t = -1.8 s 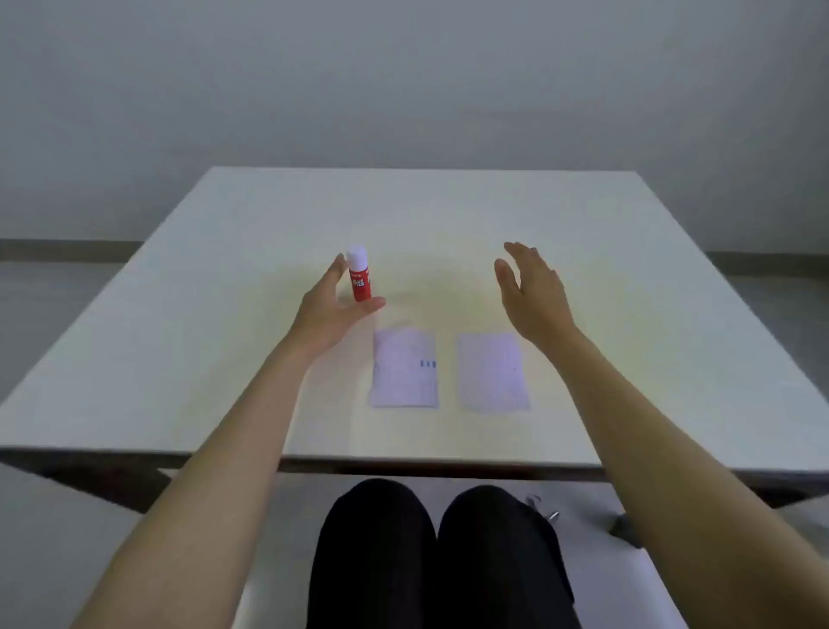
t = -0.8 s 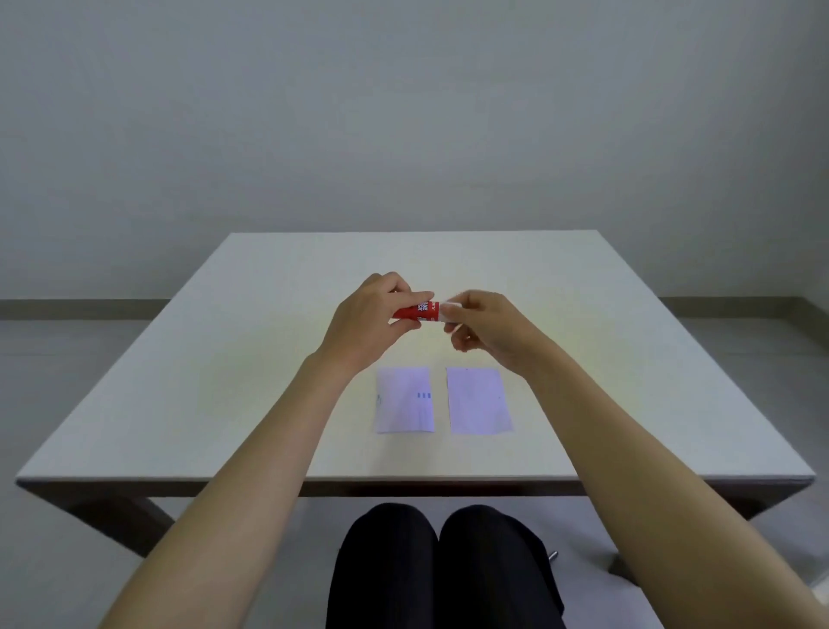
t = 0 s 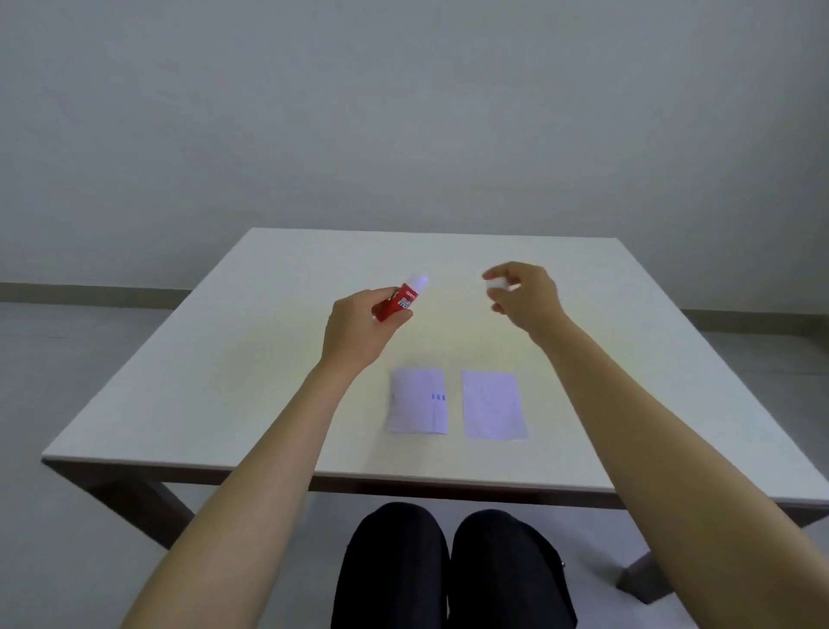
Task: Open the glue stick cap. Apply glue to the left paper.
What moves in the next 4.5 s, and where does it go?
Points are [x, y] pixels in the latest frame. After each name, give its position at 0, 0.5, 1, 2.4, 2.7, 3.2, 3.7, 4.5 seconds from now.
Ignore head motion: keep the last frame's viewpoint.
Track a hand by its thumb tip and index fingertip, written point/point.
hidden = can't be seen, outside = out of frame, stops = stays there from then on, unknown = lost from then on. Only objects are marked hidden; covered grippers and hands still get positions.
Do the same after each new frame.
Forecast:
red glue stick: [400, 300] [379, 307] [421, 302] [441, 310] [446, 318] [457, 353] [415, 373] [444, 370]
white glue stick cap: [497, 285] [522, 338] stops
left hand: [406, 310]/[408, 302] [392, 309]/[387, 297] [428, 294]/[428, 306] [449, 308]/[456, 304] [453, 314]/[461, 308] [404, 397]/[401, 354] [405, 413]/[405, 367] [407, 426]/[401, 366]
right hand: [496, 290]/[486, 280] [530, 345]/[519, 323] [442, 315]/[438, 310] [466, 316]/[449, 341] [475, 312]/[447, 347] [467, 350]/[465, 349] [409, 378]/[408, 376] [440, 372]/[436, 367]

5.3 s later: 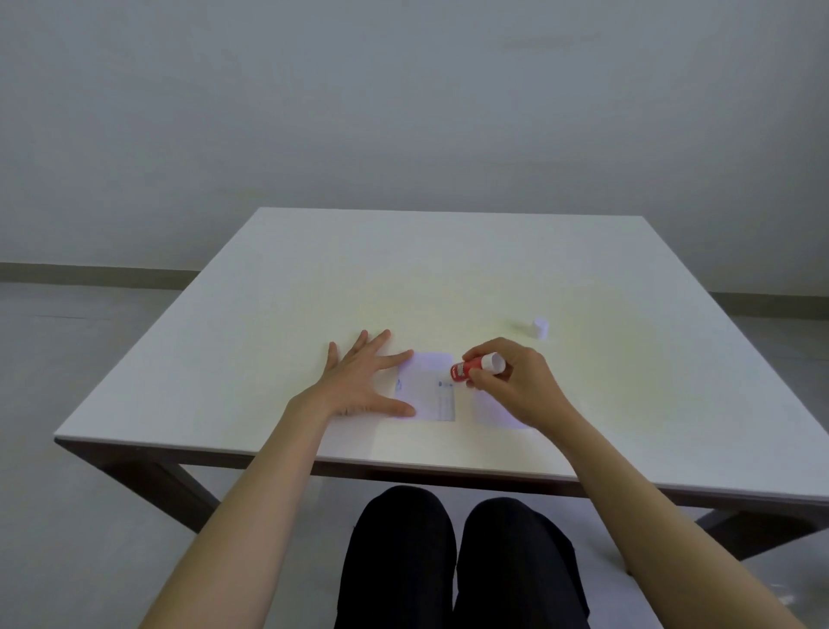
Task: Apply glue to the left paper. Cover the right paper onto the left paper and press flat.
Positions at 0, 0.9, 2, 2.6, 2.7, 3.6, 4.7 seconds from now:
red glue stick: [471, 368] [427, 370] [485, 372] [426, 355] [397, 326] [363, 314] [363, 313]
paper slip with printed text: [425, 386] [425, 386] [425, 386] [425, 386] [425, 386] [425, 386] [484, 347]
left hand: [414, 411]/[409, 350] [415, 411]/[410, 348] [413, 405]/[407, 345] [436, 351]/[433, 352] [409, 318]/[403, 330] [371, 310]/[368, 328] [447, 347]/[458, 364]
right hand: [473, 373]/[465, 364] [423, 375]/[417, 368] [497, 369]/[488, 370] [442, 382]/[425, 384] [441, 396]/[427, 396] [402, 399]/[402, 389] [532, 359]/[523, 362]

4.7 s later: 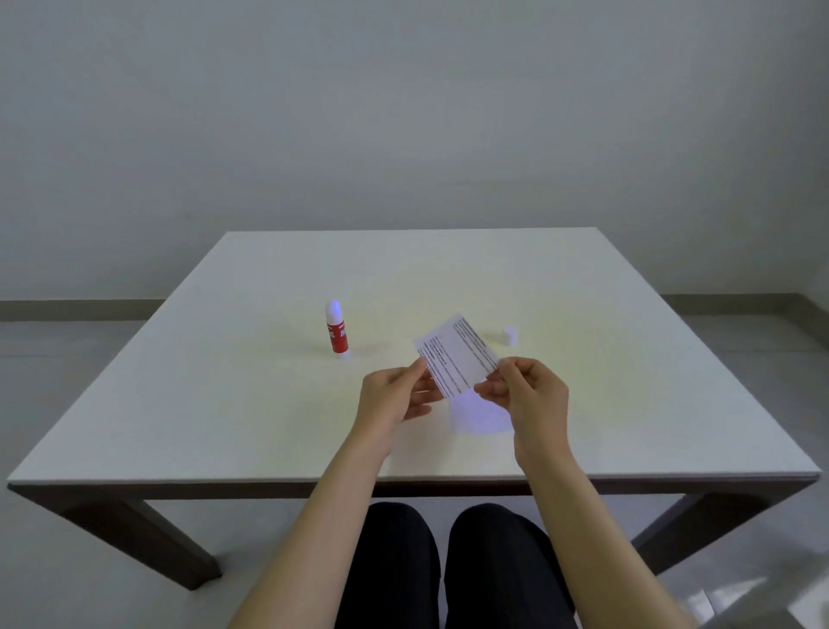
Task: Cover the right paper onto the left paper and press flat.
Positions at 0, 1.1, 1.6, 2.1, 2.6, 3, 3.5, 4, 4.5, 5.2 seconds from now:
paper slip with printed text: [457, 355] [479, 383] [486, 392] [486, 394] [483, 397] [462, 396] [438, 398] stops
left hand: [423, 359]/[434, 375] [446, 385]/[451, 389] [452, 394]/[457, 398] [453, 395]/[457, 401] [454, 393]/[444, 363] [451, 416]/[441, 363] [428, 424]/[422, 365] [428, 419]/[419, 358] [430, 428]/[421, 364] [423, 418]/[419, 366]
right hand: [504, 365]/[495, 369] [510, 403]/[514, 417] [518, 414]/[516, 421] [520, 420]/[518, 423] [520, 415]/[501, 388] [483, 410]/[479, 381] [416, 430]/[410, 388] [418, 414]/[420, 366] [442, 420]/[451, 369] [435, 437]/[437, 383]

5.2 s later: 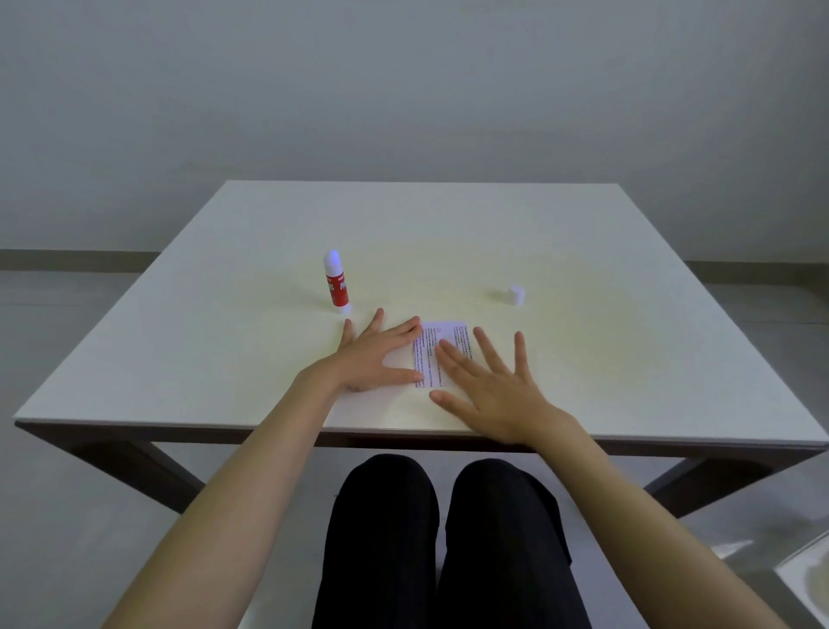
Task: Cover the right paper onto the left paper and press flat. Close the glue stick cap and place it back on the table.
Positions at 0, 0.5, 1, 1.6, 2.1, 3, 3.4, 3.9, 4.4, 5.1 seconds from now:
red glue stick: [337, 283] [337, 283] [337, 283] [337, 283] [337, 283] [421, 271] [425, 277] [426, 279] [428, 279] [389, 301]
left hand: [422, 374]/[421, 322] [419, 375]/[421, 323] [420, 378]/[422, 324] [419, 376]/[421, 323] [353, 279]/[317, 265] [431, 265]/[432, 262] [437, 266]/[435, 262] [435, 265]/[435, 265] [437, 264]/[438, 266] [405, 307]/[402, 295]
right hand: [433, 391]/[438, 339] [436, 375]/[448, 326] [404, 405]/[408, 345] [422, 423]/[426, 362] [431, 415]/[432, 350] [431, 292]/[427, 303] [447, 291]/[421, 313] [455, 285]/[436, 311] [456, 288]/[445, 304] [500, 299]/[500, 285]

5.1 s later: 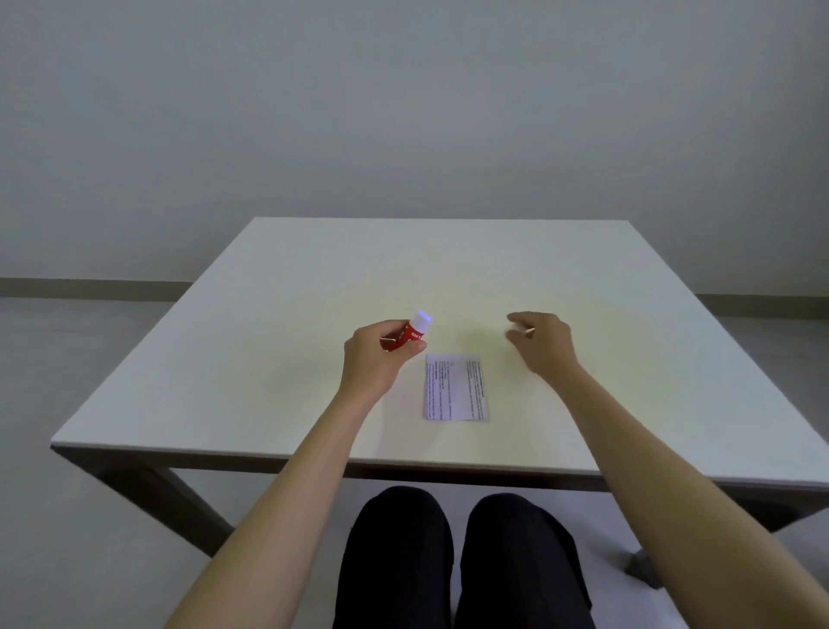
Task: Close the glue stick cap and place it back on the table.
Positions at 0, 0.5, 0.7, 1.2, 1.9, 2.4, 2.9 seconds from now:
red glue stick: [405, 333] [428, 339] [429, 349] [429, 354] [444, 353] [386, 306] [385, 321]
white glue stick cap: [522, 328] [462, 320] [455, 334] [452, 346] [466, 343] [384, 287] [385, 300]
left hand: [422, 339]/[419, 328] [445, 345]/[445, 331] [452, 362]/[451, 341] [442, 366]/[444, 346] [460, 363]/[452, 349] [405, 309]/[384, 310] [406, 329]/[385, 327]
right hand: [514, 332]/[513, 318] [462, 328]/[460, 308] [459, 339]/[453, 322] [449, 337]/[455, 344] [459, 323]/[480, 346] [479, 349]/[475, 375] [478, 357]/[476, 376]

